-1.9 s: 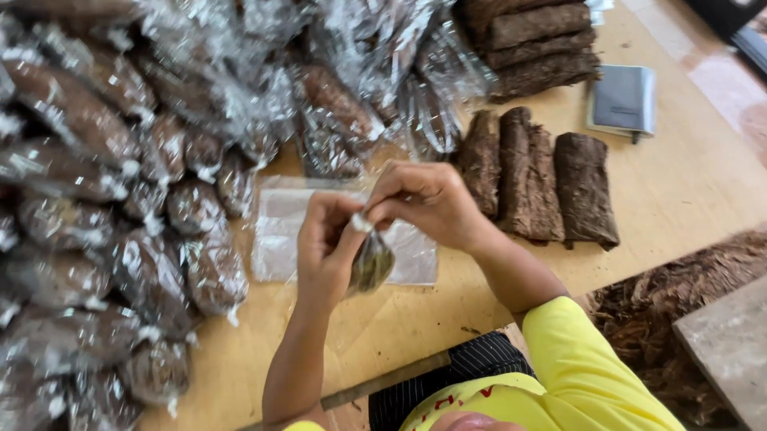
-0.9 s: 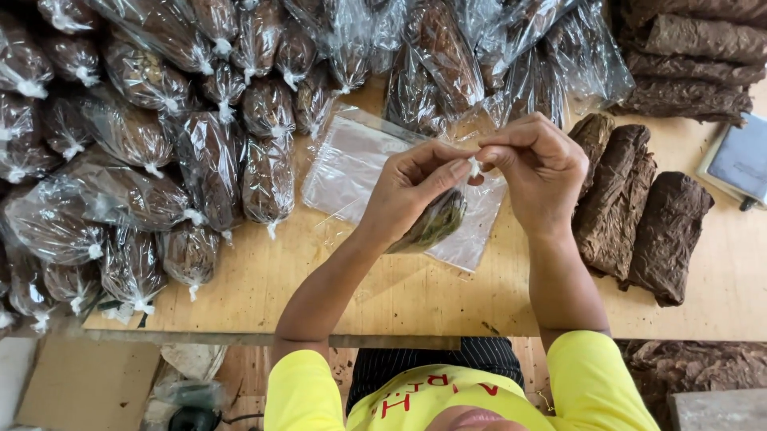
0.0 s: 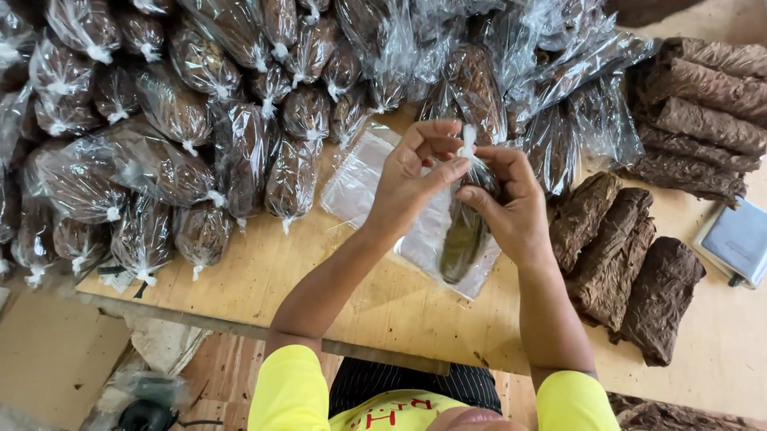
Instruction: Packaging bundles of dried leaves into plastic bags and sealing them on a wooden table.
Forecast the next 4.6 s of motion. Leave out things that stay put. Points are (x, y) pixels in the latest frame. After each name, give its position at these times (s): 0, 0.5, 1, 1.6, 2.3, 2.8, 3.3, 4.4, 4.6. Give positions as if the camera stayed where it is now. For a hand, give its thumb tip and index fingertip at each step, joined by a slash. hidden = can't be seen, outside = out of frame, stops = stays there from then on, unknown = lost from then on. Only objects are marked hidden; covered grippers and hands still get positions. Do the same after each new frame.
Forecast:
knotted plastic bag of dried leaves: (465, 224) (474, 229) (468, 218) (449, 125) (443, 138) (449, 140) (435, 138) (498, 164) (495, 175)
left hand: (469, 166)/(458, 130) (455, 154)/(469, 144) (470, 179)/(470, 156) (379, 110)/(373, 77) (444, 137)/(432, 126) (469, 153)/(461, 138) (403, 112)/(403, 100) (486, 194)/(486, 147) (488, 200)/(478, 123)
right hand: (460, 194)/(483, 150) (454, 191)/(464, 173) (453, 189)/(484, 158) (510, 151)/(510, 149) (531, 147)/(511, 150) (466, 187)/(491, 130) (452, 193)/(465, 150) (489, 170)/(519, 126) (480, 168)/(493, 151)

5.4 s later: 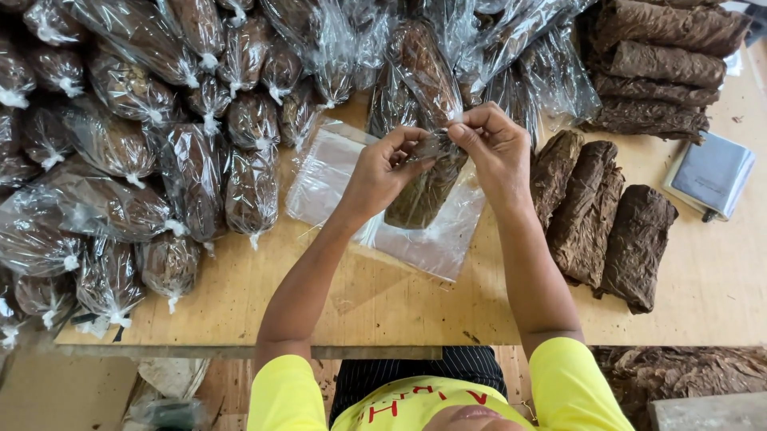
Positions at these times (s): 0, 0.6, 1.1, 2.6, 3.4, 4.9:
knotted plastic bag of dried leaves: (428, 182) (402, 135) (387, 111) (454, 253) hidden hidden
left hand: (435, 157)/(432, 135) (379, 123)/(371, 110) (369, 114)/(347, 98) (448, 231)/(443, 217) (365, 148)/(366, 141) (405, 209)/(399, 200)
right hand: (451, 128)/(453, 124) (473, 113)/(455, 100) (456, 119)/(447, 118) (715, 359)/(713, 314) (684, 393)/(674, 355) (469, 179)/(476, 154)

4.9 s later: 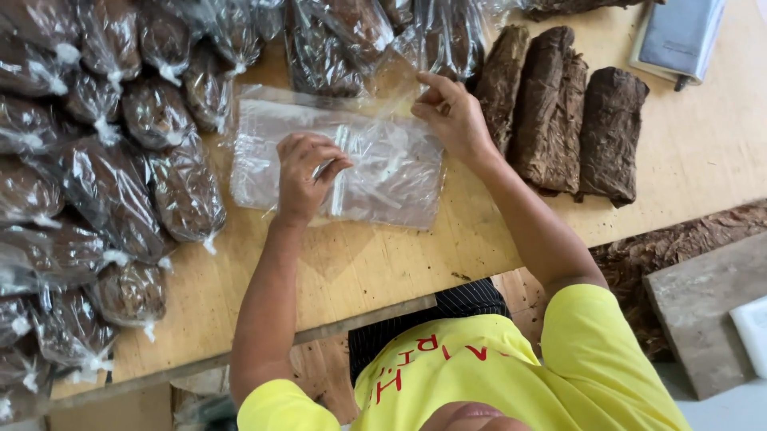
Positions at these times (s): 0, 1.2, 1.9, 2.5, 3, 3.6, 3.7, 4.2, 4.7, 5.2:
dark brown rolled leaf bundle: (611, 135) (611, 135) (611, 135) (611, 135) (598, 126) (615, 115) (623, 103) (422, 161) (395, 175) (419, 158)
clear plastic bag: (354, 150) (369, 155) (363, 147) (361, 146) (357, 151) (355, 153) (353, 152) (307, 163) stops
left hand: (353, 165)/(344, 157) (415, 190)/(391, 170) (350, 152)/(360, 123) (349, 163)/(364, 133) (355, 165)/(371, 137) (349, 167)/(368, 135) (347, 165)/(363, 133) (314, 170)/(317, 130) (319, 186)/(329, 127) (331, 179)/(353, 139)
right hand: (415, 111)/(415, 80) (405, 176)/(408, 175) (398, 176)/(382, 160) (501, 134)/(507, 110) (597, 124)/(651, 111) (622, 122)/(664, 80) (635, 109)/(666, 68) (420, 189)/(399, 150) (420, 194)/(372, 200) (412, 180)/(373, 156)

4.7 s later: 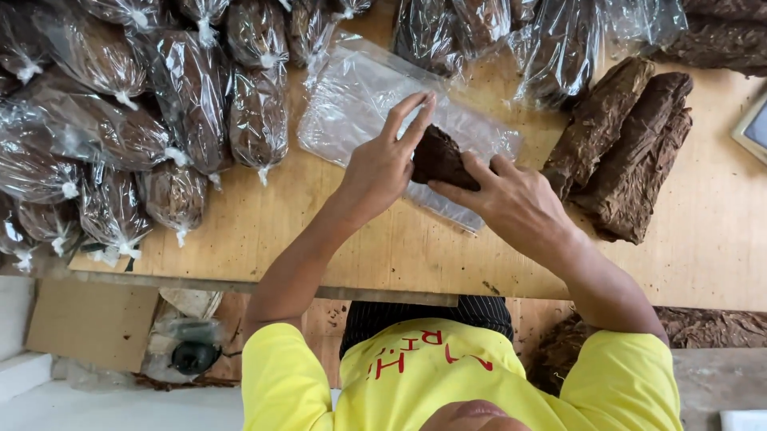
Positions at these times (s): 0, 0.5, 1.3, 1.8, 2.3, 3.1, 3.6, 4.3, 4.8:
dark brown rolled leaf bundle: (461, 170) (493, 160) (462, 167) (465, 147) (461, 162) (447, 167) (436, 166) (406, 127) (409, 123)
clear plastic bag: (401, 126) (396, 126) (408, 117) (458, 117) (479, 164) (464, 171) (454, 169) (414, 133) (415, 128)
left hand: (398, 155)/(437, 100) (412, 152)/(455, 120) (455, 179)/(492, 164) (474, 218)/(513, 216) (495, 261)/(547, 270) (431, 150)/(401, 103) (414, 148)/(400, 121) (330, 108)/(336, 80) (325, 118)/(345, 88)
right hand: (493, 196)/(444, 185) (489, 179)/(461, 143) (472, 175)/(456, 149) (450, 160)/(460, 107) (445, 151)/(453, 114) (455, 166)/(449, 169) (465, 166)/(443, 154) (490, 165)/(468, 150) (462, 161)/(455, 168)

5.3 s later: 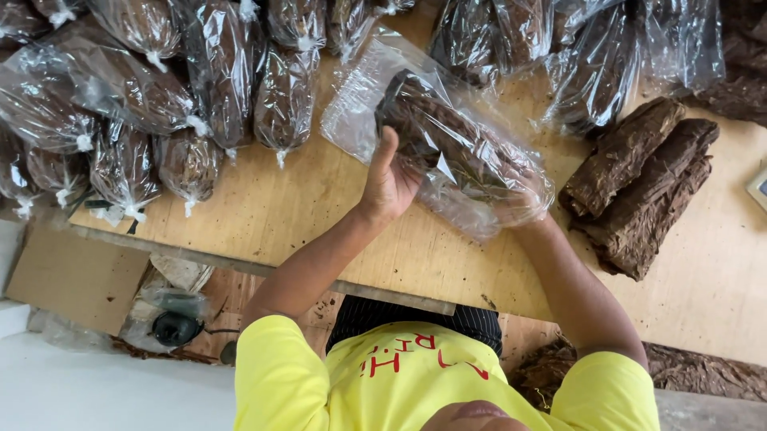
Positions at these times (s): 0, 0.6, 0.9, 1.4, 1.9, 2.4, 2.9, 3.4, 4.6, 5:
dark brown rolled leaf bundle: (443, 134) (439, 147) (435, 146) (375, 116) (461, 217) (499, 251) (585, 266) (595, 306) (487, 281) (453, 258)
clear plastic bag: (453, 139) (450, 150) (450, 152) (407, 121) (472, 188) (509, 236) (604, 251) (614, 298) (498, 277) (472, 250)
left hand: (388, 125)/(410, 111) (434, 139)/(438, 133) (448, 140)/(443, 131) (377, 104)/(376, 94) (465, 248)/(483, 238) (509, 278)/(516, 279) (498, 257)/(510, 267) (579, 347)/(657, 183) (586, 265)/(542, 277) (536, 235)/(512, 254)
right hand: (508, 228)/(503, 220) (481, 180)/(484, 157) (484, 172)/(492, 136) (502, 166)/(548, 103) (559, 179)/(478, 185) (550, 151)/(532, 157) (621, 197)/(620, 203) (607, 281)/(597, 266) (702, 175)/(693, 181) outside

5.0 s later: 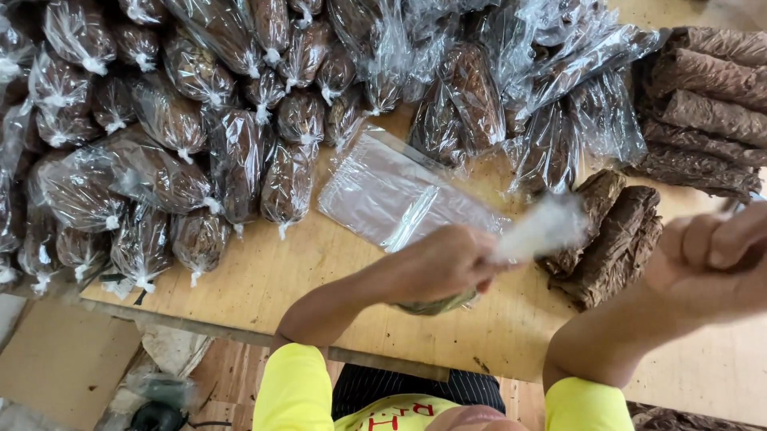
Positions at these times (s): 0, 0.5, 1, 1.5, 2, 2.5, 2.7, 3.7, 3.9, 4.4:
dark brown rolled leaf bundle: (434, 293) (424, 316) (381, 226) (375, 252) (388, 232) (443, 236) (428, 208) (590, 160) (510, 155) (432, 213)
clear plastic bag: (449, 285) (434, 304) (394, 229) (395, 255) (401, 236) (446, 231) (436, 207) (585, 160) (503, 149) (440, 198)
left hand: (499, 267)/(484, 288) (508, 261)/(484, 289) (479, 260)/(456, 259) (494, 296)/(471, 280) (491, 275)/(487, 250) (456, 216)/(455, 199) (437, 201)/(442, 183) (465, 144)/(458, 148) (456, 135)/(445, 138) (467, 171)/(454, 172)
right hand: (748, 233)/(739, 260) (471, 213)/(549, 190) (519, 272)/(513, 276) (551, 295)/(552, 301) (566, 276)/(543, 268) (506, 226)/(511, 216) (486, 215)/(493, 205) (467, 163)/(462, 190) (459, 177)/(460, 187) (500, 171)/(510, 165)

